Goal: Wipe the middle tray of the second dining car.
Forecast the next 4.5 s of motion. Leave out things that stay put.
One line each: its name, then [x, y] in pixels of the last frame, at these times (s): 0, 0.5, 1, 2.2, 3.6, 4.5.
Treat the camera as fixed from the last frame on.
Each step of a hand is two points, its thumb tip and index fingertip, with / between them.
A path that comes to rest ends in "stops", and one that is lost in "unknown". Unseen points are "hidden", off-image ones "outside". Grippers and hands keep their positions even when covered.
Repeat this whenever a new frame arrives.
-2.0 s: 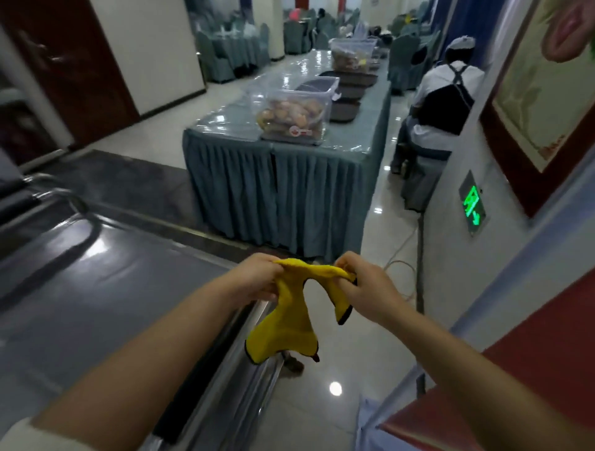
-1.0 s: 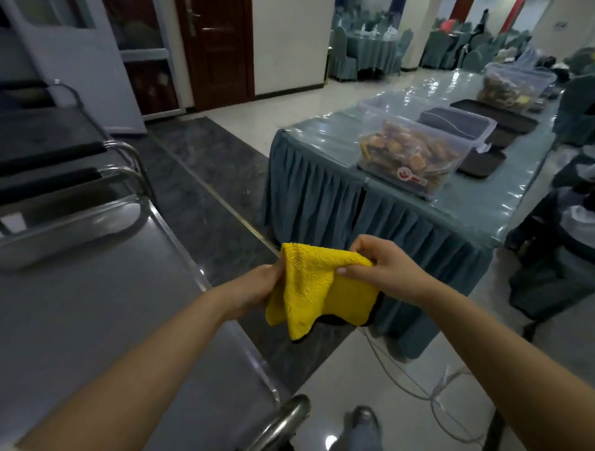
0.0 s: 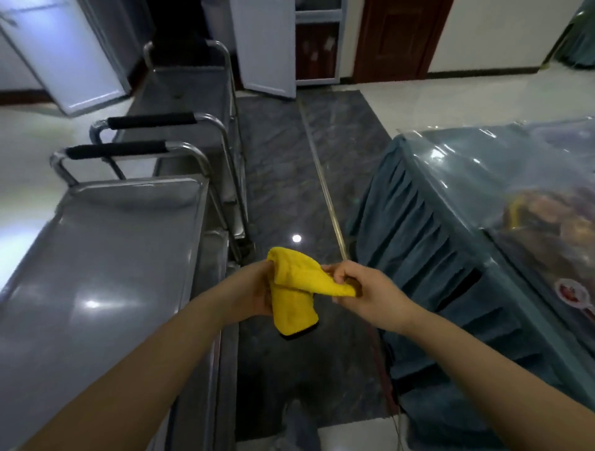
yellow cleaning cloth with black trim: [297, 286] [260, 224] [260, 221] [197, 307] [177, 282] [183, 299]
left hand: [285, 263]/[299, 271] [253, 225]/[258, 205] [234, 246]/[221, 244] [191, 375]/[169, 397] [189, 338]/[163, 360] [195, 356]/[176, 376]
right hand: [334, 297]/[341, 289] [283, 222]/[271, 196] [269, 216]/[267, 208] [207, 317]/[192, 315] [183, 292]/[170, 290] [189, 311]/[174, 310]

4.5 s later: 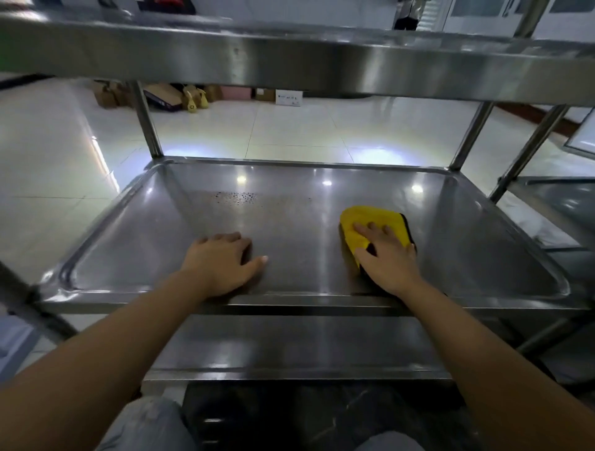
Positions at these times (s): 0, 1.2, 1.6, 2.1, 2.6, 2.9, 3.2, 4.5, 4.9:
yellow cleaning cloth with black trim: [376, 230] [318, 193] [250, 213] [210, 185] [219, 217] [183, 190] [139, 209] [269, 230] [389, 238]
left hand: [267, 255]/[248, 244] [178, 247]/[170, 233] [180, 244]/[161, 228] [179, 244]/[163, 229] [166, 258]/[160, 237] [151, 263]/[130, 235] [152, 264]/[127, 237] [234, 255]/[223, 233] [240, 247]/[232, 227]
right hand: [354, 245]/[354, 223] [297, 198]/[298, 185] [235, 226]/[232, 209] [194, 194]/[189, 185] [204, 240]/[201, 213] [161, 203]/[159, 190] [126, 223]/[118, 215] [262, 258]/[255, 230] [365, 249]/[371, 232]

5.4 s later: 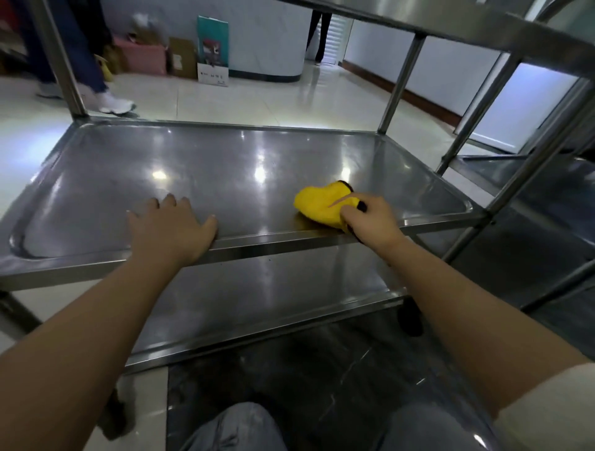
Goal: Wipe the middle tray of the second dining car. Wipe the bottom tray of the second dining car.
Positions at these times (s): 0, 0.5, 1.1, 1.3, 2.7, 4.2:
yellow cleaning cloth with black trim: [328, 205] [409, 247] [324, 277] [293, 279] [267, 259] [261, 282]
left hand: [212, 216]/[184, 214] [261, 242]/[259, 242] [241, 315]/[215, 300] [242, 319]/[204, 307] [215, 325]/[145, 321] [214, 338]/[145, 342]
right hand: [344, 208]/[336, 210] [425, 230]/[423, 242] [314, 290]/[313, 278] [284, 304]/[279, 283] [252, 273]/[254, 258] [271, 300]/[254, 286]

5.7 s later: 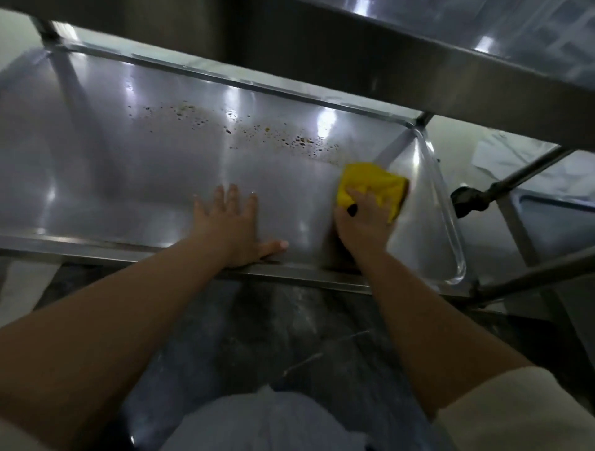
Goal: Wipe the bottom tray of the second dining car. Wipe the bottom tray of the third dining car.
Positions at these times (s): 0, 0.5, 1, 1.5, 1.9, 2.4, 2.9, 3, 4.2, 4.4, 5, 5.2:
yellow cleaning cloth with black trim: [372, 191] [403, 186] [339, 205] [73, 223] hidden hidden hidden hidden hidden hidden hidden hidden
left hand: [288, 239]/[249, 187] [302, 243]/[260, 184] [251, 242]/[245, 197] [11, 267]/[3, 181] unknown
right hand: [340, 203]/[349, 188] [388, 212]/[393, 185] [328, 233]/[326, 213] [101, 202]/[63, 190] unknown

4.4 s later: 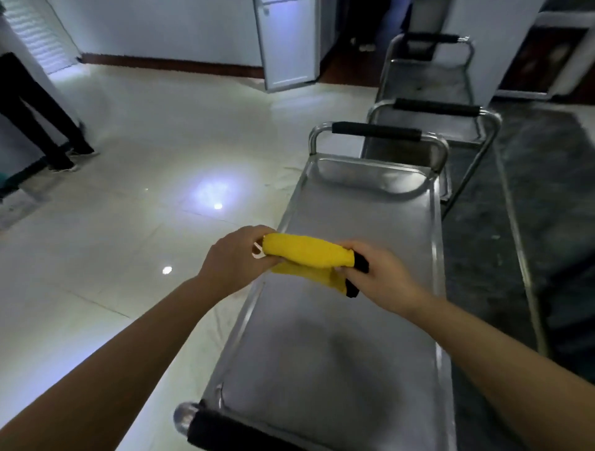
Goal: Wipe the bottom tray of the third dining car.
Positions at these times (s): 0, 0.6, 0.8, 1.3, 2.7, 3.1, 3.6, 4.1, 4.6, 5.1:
yellow cleaning cloth with black trim: [311, 259] [239, 260] [171, 250] [39, 196] [249, 161] [251, 225] [278, 309] [294, 315] [302, 305] [304, 290]
left hand: [284, 258]/[278, 240] [225, 240]/[224, 242] [152, 235]/[154, 222] [11, 183]/[13, 166] [248, 137]/[259, 139] [264, 181]/[274, 184] [290, 261]/[301, 258] [303, 276]/[316, 269] [306, 276]/[322, 264] [306, 269]/[326, 257]
right hand: [341, 267]/[331, 252] [261, 282]/[251, 262] [187, 290]/[184, 248] [49, 225]/[85, 233] [249, 158]/[255, 162] [254, 221]/[263, 229] [281, 308]/[280, 312] [287, 312]/[293, 312] [296, 297]/[308, 304] [297, 287]/[308, 288]

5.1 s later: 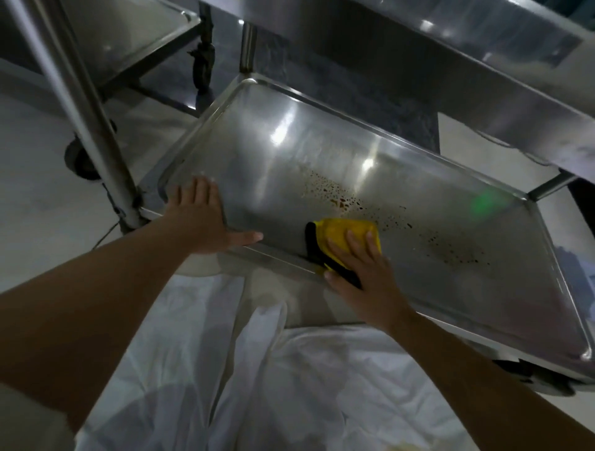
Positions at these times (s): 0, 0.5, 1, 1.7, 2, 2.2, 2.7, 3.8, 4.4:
yellow cleaning cloth with black trim: [343, 245] [252, 162] [337, 176] [357, 226] [381, 204] [427, 226] [410, 252] [476, 274] [466, 247]
left hand: [260, 234]/[213, 177] [260, 240]/[210, 177] [260, 239]/[214, 177] [324, 244]/[295, 202] [324, 248]/[298, 202] [326, 247]/[297, 201] [366, 257]/[352, 223] [382, 263]/[372, 234] [381, 263]/[373, 233]
right hand: [326, 273]/[331, 238] [229, 174]/[230, 155] [315, 175]/[329, 166] [337, 253]/[339, 220] [358, 223]/[368, 195] [399, 233]/[417, 212] [402, 286]/[398, 250] [469, 301]/[470, 272] [435, 257]/[444, 239]

